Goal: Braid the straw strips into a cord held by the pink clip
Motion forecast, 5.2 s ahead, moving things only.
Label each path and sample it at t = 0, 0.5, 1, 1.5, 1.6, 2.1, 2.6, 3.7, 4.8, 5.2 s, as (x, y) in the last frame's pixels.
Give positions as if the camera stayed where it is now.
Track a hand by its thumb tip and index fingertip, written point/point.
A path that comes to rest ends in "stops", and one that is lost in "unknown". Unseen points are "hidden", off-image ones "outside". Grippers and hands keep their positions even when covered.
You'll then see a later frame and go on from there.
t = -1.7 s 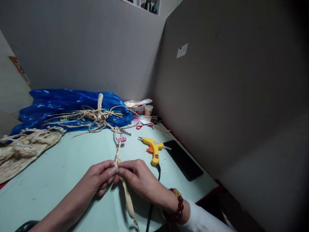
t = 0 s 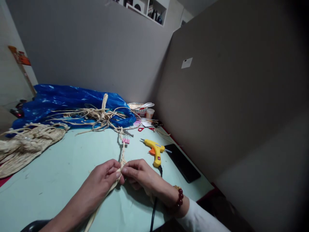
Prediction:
left hand: (125, 169)/(123, 174) (124, 170)/(120, 169) (123, 171)/(121, 174) (123, 186)/(127, 185) (125, 186)/(129, 185) (127, 167)/(125, 172) (126, 173)/(116, 182) (128, 174)/(120, 183) (125, 173)/(115, 183) (119, 169)/(108, 179)
right hand: (121, 169)/(122, 180) (122, 169)/(124, 173) (125, 168)/(127, 170) (124, 170)/(126, 172) (123, 171)/(126, 172) (126, 168)/(128, 169) (128, 175)/(127, 178) (123, 198)/(123, 195) (121, 172)/(120, 173) (128, 134)/(129, 141)

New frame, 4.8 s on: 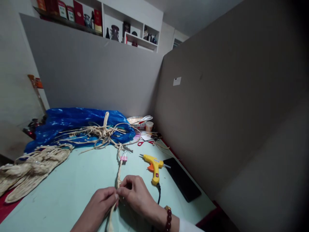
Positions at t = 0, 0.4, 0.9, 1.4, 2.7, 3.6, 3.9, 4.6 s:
braided straw cord: (119, 179) (116, 180) (115, 179) (102, 173) (115, 152) (118, 158) (118, 159) (117, 156)
pink binder clip: (124, 158) (124, 158) (119, 158) (120, 155) (121, 153) (122, 153) (121, 154) (122, 151)
left hand: (122, 194)/(113, 205) (117, 189)/(107, 201) (115, 186)/(105, 198) (99, 178)/(95, 190) (117, 151)/(115, 157) (119, 155)/(121, 160) stops
right hand: (119, 192)/(118, 194) (126, 152)/(128, 158) (124, 152)/(121, 155) (121, 152)/(122, 153) (123, 151)/(122, 152) (123, 152)/(121, 153) (123, 152)/(120, 152) (124, 151)/(124, 150)

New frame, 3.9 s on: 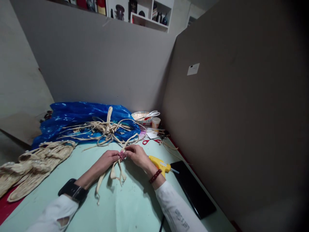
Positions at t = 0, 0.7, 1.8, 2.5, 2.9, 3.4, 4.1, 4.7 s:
braided straw cord: (120, 159) (119, 156) (119, 163) (117, 166) (120, 168) (120, 167) (120, 163) (123, 167)
left hand: (122, 157)/(122, 160) (121, 156)/(121, 160) (123, 162)/(120, 167) (123, 166)/(121, 168) (125, 169)/(121, 173) (125, 169)/(120, 172) (120, 174)/(125, 172) (125, 179)/(128, 178)
right hand: (125, 152)/(123, 152) (127, 151)/(127, 149) (127, 153)/(124, 151) (123, 165)/(122, 168) (127, 167)/(126, 171) (125, 166)/(124, 177) (126, 168)/(129, 176) (126, 170)/(128, 177)

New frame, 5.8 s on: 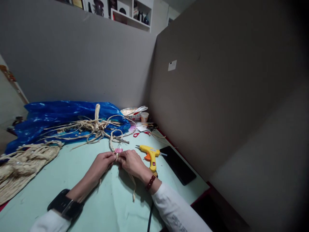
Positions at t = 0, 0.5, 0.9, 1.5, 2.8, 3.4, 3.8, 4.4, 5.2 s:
left hand: (118, 156)/(116, 163) (118, 158)/(114, 164) (118, 158)/(113, 163) (121, 161)/(116, 166) (118, 172)/(122, 172) (122, 159)/(119, 165) (118, 161)/(117, 166) (120, 158)/(116, 165) (119, 161)/(112, 166)
right hand: (121, 160)/(119, 164) (119, 164)/(119, 164) (112, 169)/(114, 171) (121, 160)/(118, 167) (119, 161)/(120, 166) (120, 159)/(117, 165) (122, 160)/(120, 165) (123, 162)/(121, 164) (115, 174)/(115, 174)

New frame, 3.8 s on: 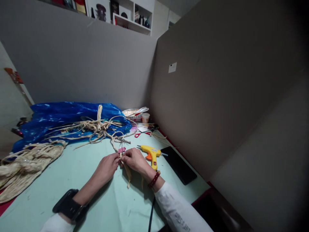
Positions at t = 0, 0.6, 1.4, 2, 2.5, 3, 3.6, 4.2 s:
left hand: (120, 160)/(119, 164) (122, 157)/(118, 164) (121, 160)/(114, 165) (123, 161)/(120, 167) (119, 159)/(117, 168) (126, 169)/(127, 175) (124, 159)/(123, 163) (120, 162)/(120, 169)
right hand: (124, 159)/(122, 164) (125, 161)/(122, 163) (117, 172)/(117, 173) (122, 160)/(120, 168) (124, 159)/(121, 166) (121, 160)/(120, 165) (122, 161)/(118, 168) (123, 162)/(122, 172)

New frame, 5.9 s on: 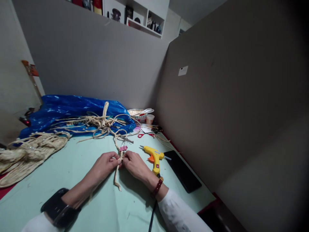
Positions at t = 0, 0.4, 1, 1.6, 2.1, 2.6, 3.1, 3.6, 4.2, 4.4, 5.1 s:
left hand: (123, 160)/(121, 163) (120, 160)/(119, 166) (124, 168)/(128, 171) (124, 155)/(121, 161) (124, 160)/(121, 167) (122, 159)/(119, 166) (122, 160)/(117, 166) (126, 159)/(118, 164) (123, 163)/(118, 174) (120, 161)/(118, 173) (125, 177)/(127, 180)
right hand: (125, 159)/(123, 163) (122, 159)/(120, 164) (123, 160)/(123, 162) (122, 159)/(123, 160) (127, 160)/(123, 166) (127, 162)/(124, 165) (121, 167)/(121, 169) (122, 157)/(122, 157) (124, 159)/(122, 165) (125, 159)/(122, 165) (122, 162)/(119, 165)

